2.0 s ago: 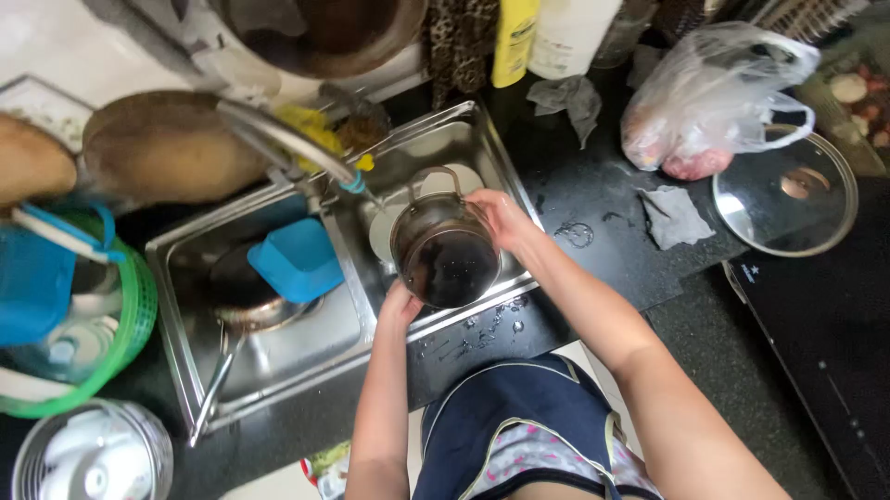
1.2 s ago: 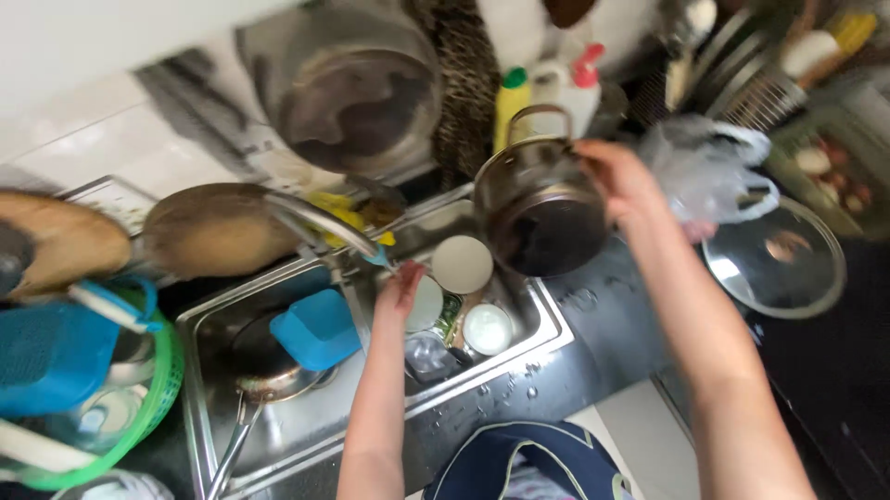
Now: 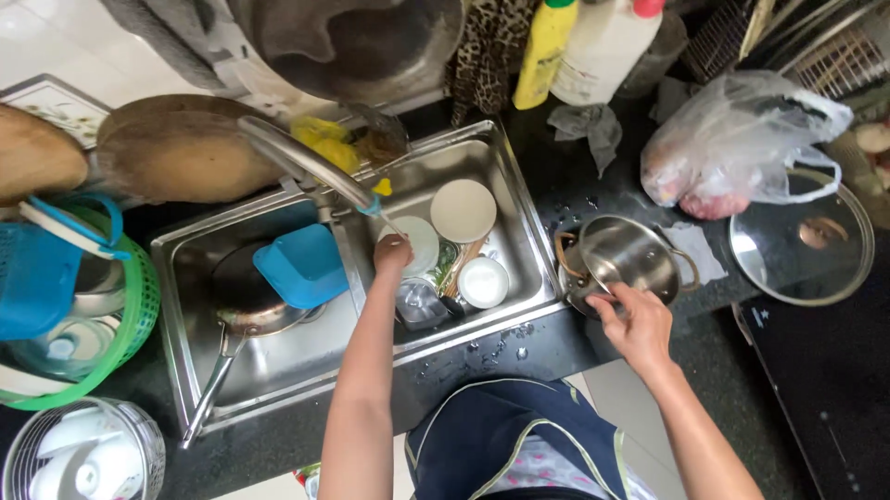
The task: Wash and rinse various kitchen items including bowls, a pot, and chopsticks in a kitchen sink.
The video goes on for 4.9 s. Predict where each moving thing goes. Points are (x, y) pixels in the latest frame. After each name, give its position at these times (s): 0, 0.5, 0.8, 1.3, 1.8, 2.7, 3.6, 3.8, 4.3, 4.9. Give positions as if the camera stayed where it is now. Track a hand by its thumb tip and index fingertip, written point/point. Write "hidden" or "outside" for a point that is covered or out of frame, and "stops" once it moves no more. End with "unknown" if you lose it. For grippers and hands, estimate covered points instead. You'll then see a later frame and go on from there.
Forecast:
steel pot with two handles: (624, 265) (658, 282) (650, 281) (661, 284) (636, 263) stops
large white bowl: (410, 244) (410, 243) (401, 250) (407, 242) (406, 243) (395, 266) (397, 266) (398, 254) (395, 257) (412, 232)
left hand: (406, 240)/(410, 235) (431, 271)/(424, 263) (422, 281)/(419, 274) (418, 251)/(410, 242) (407, 222)/(391, 226) (371, 241)/(383, 238) (379, 231)/(376, 242) (394, 237)/(396, 240) (376, 266)/(379, 240) (425, 247)/(419, 236)
right hand: (591, 302)/(604, 294) (608, 307)/(616, 305) (603, 307)/(610, 309) (608, 308)/(617, 312) (538, 319)/(545, 292) (384, 235)/(386, 221) (402, 274)/(406, 264) (399, 261)/(404, 252) (439, 243)/(406, 238) (437, 271)/(429, 267)

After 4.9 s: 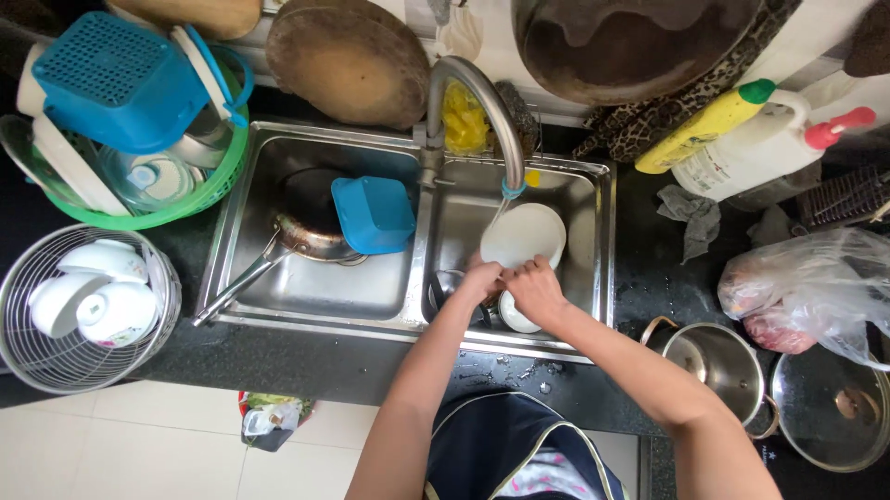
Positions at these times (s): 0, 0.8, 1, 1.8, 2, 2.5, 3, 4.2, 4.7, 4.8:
large white bowl: (515, 244) (497, 234) (510, 232) (476, 265) (475, 271) (440, 278) (314, 335) stops
large white bowl: (542, 226) (542, 226) (542, 226) (542, 226) (542, 226) (542, 226) (542, 226) (478, 223) (481, 238) (492, 236)
left hand: (504, 261)/(501, 248) (456, 239)/(458, 243) (458, 247)/(454, 244) (465, 262)/(453, 248) (466, 267)/(447, 254) (419, 298)/(406, 265) (295, 361)/(285, 342) (261, 373)/(223, 369) (490, 231)/(489, 235) (483, 228)/(487, 229)
right hand: (520, 290)/(515, 284) (492, 279)/(491, 274) (498, 270)/(497, 257) (502, 247)/(490, 246) (495, 258)/(485, 255) (454, 301)/(450, 292) (500, 278)/(497, 261) (476, 213)/(482, 209) (498, 258)/(494, 245) (490, 272)/(483, 259)

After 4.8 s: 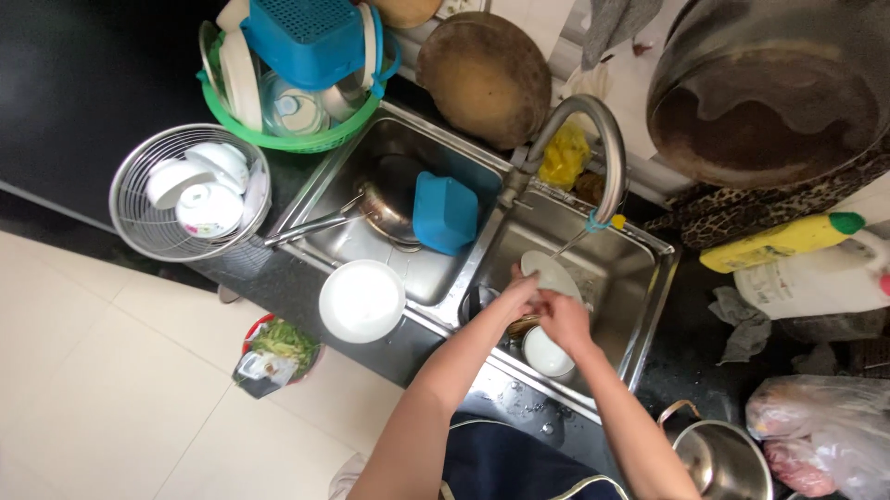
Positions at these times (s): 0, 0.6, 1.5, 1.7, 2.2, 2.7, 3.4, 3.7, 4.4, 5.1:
large white bowl: (551, 279) (545, 275) (564, 284) (563, 285) (553, 265) (541, 261) (580, 258) (560, 258) (448, 257) (351, 291)
blue-patterned white bowl: (548, 351) (548, 351) (548, 351) (548, 351) (548, 351) (548, 351) (548, 351) (549, 342) (546, 342) (537, 267)
left hand: (546, 268)/(547, 271) (524, 255)/(519, 258) (544, 276)/(546, 257) (545, 282)/(546, 276) (531, 266)/(535, 249) (525, 273)/(539, 234) (566, 255)/(563, 225) (543, 271)/(571, 236) (417, 249)/(408, 229) (320, 287)/(311, 283)
right hand: (540, 309)/(537, 295) (538, 303)/(536, 294) (572, 300)/(571, 296) (588, 298)/(587, 290) (578, 282)/(567, 248) (554, 256)/(546, 237) (569, 325)/(562, 316) (530, 346)/(543, 347) (531, 350)/(536, 346) (556, 247)/(552, 249)

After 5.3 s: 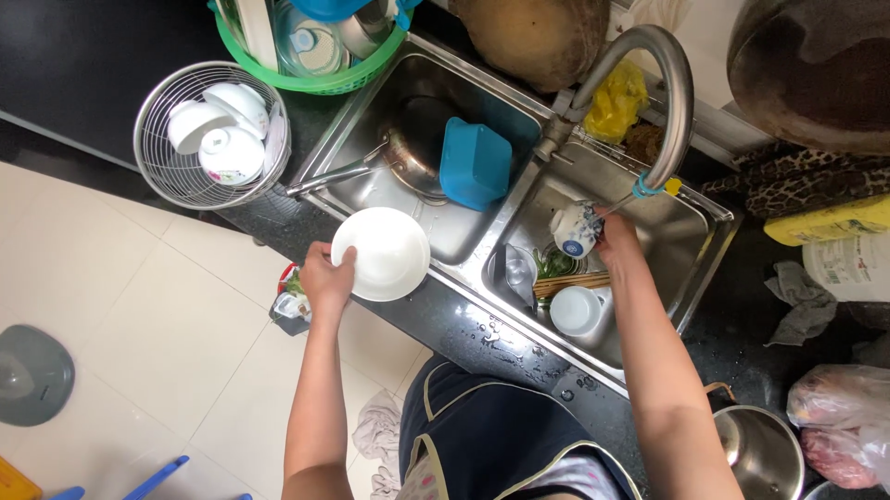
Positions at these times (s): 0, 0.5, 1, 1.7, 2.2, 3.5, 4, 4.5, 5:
blue-patterned white bowl: (577, 229) (577, 226) (584, 230) (600, 235) (601, 245) (591, 244) (631, 207) (593, 232) (609, 230)
left hand: (353, 249)/(336, 253) (350, 247)/(333, 240) (484, 247)/(484, 229) (591, 217)/(609, 210) (590, 231)/(608, 220) (575, 239)/(575, 239) (616, 229)/(629, 194) (589, 212)/(577, 216) (582, 238)/(592, 212)
right hand: (597, 206)/(593, 208) (582, 208)/(583, 207) (579, 239)/(583, 229) (576, 266)/(568, 243) (569, 276)/(567, 250) (592, 287)/(585, 233) (592, 283)/(597, 258) (558, 319)/(570, 308) (564, 326)/(566, 320)

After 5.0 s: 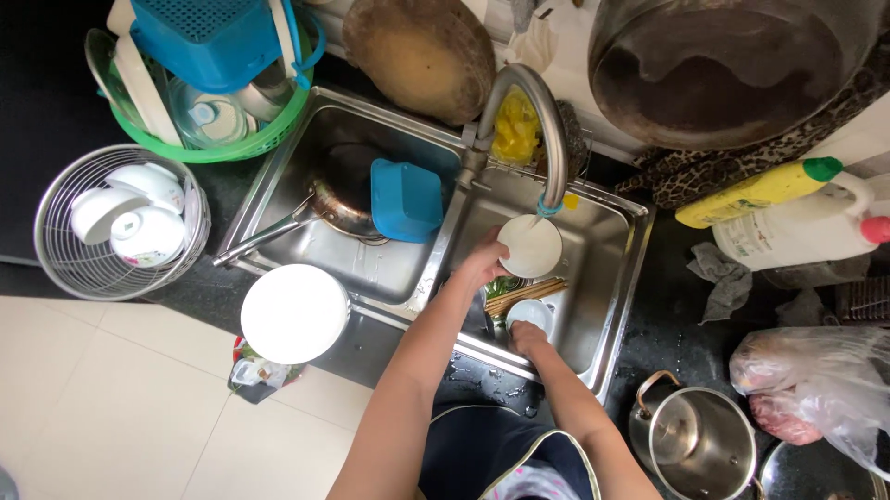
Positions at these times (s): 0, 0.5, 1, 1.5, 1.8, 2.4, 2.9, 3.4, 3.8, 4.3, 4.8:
blue-patterned white bowl: (530, 246) (538, 237) (504, 236) (489, 248) (489, 258) (355, 284) (303, 313) (305, 312) (307, 306) stops
small pale bluish-white bowl: (530, 319) (535, 315) (522, 306) (508, 262) (505, 259) (500, 252) (500, 254) (501, 250) (505, 254) (509, 261) (536, 252)
left hand: (507, 257)/(513, 229) (526, 234)/(524, 230) (494, 241)/(497, 233) (489, 251)/(476, 231) (484, 282)/(483, 235) (364, 294)/(330, 265) (266, 313)/(263, 310) (272, 312)/(264, 309) (286, 308)/(260, 295) (501, 261)/(485, 250) (518, 245)/(528, 232)
right hand: (513, 341)/(514, 334) (528, 324)/(530, 322) (523, 293)/(523, 296) (520, 245)/(511, 243) (513, 244)/(505, 246) (506, 236)/(506, 232) (502, 238)/(505, 237) (511, 234)/(515, 237) (505, 272)/(505, 258) (508, 292)/(503, 284) (507, 281)/(509, 265)

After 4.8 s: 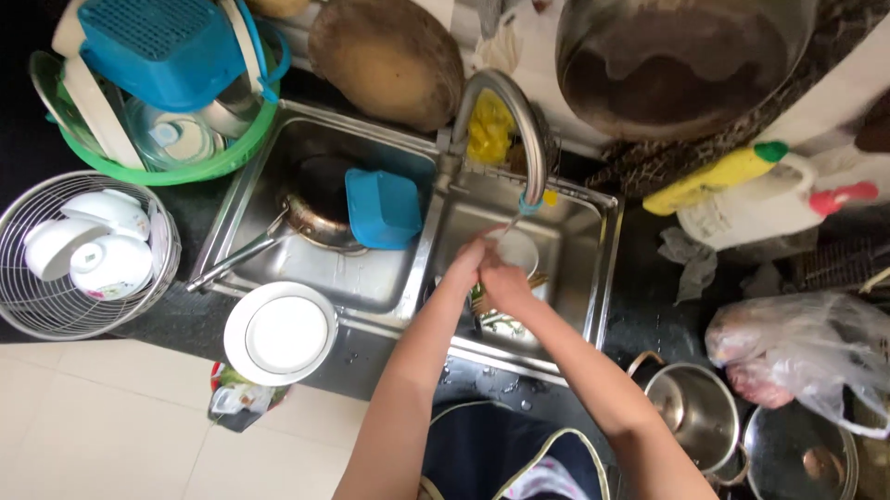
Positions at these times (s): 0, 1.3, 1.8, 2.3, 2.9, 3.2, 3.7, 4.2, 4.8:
small pale bluish-white bowl: (513, 254) (488, 250) (497, 263) (514, 247) (487, 254) (476, 238) (490, 252) (509, 239) (480, 257)
left hand: (495, 248)/(503, 235) (467, 245)/(466, 231) (451, 277)/(456, 265) (447, 281)/(456, 272) (437, 286)/(446, 276) (439, 290)/(446, 279) (438, 291)/(446, 280) (436, 296)/(442, 285) (431, 295)/(439, 285)
right hand: (487, 285)/(488, 269) (502, 233)/(495, 229) (484, 291)/(482, 276) (503, 287)/(496, 259) (472, 273)/(473, 266) (486, 228)/(479, 227) (509, 235)/(497, 236) (492, 261)/(491, 254) (491, 243)/(485, 246)

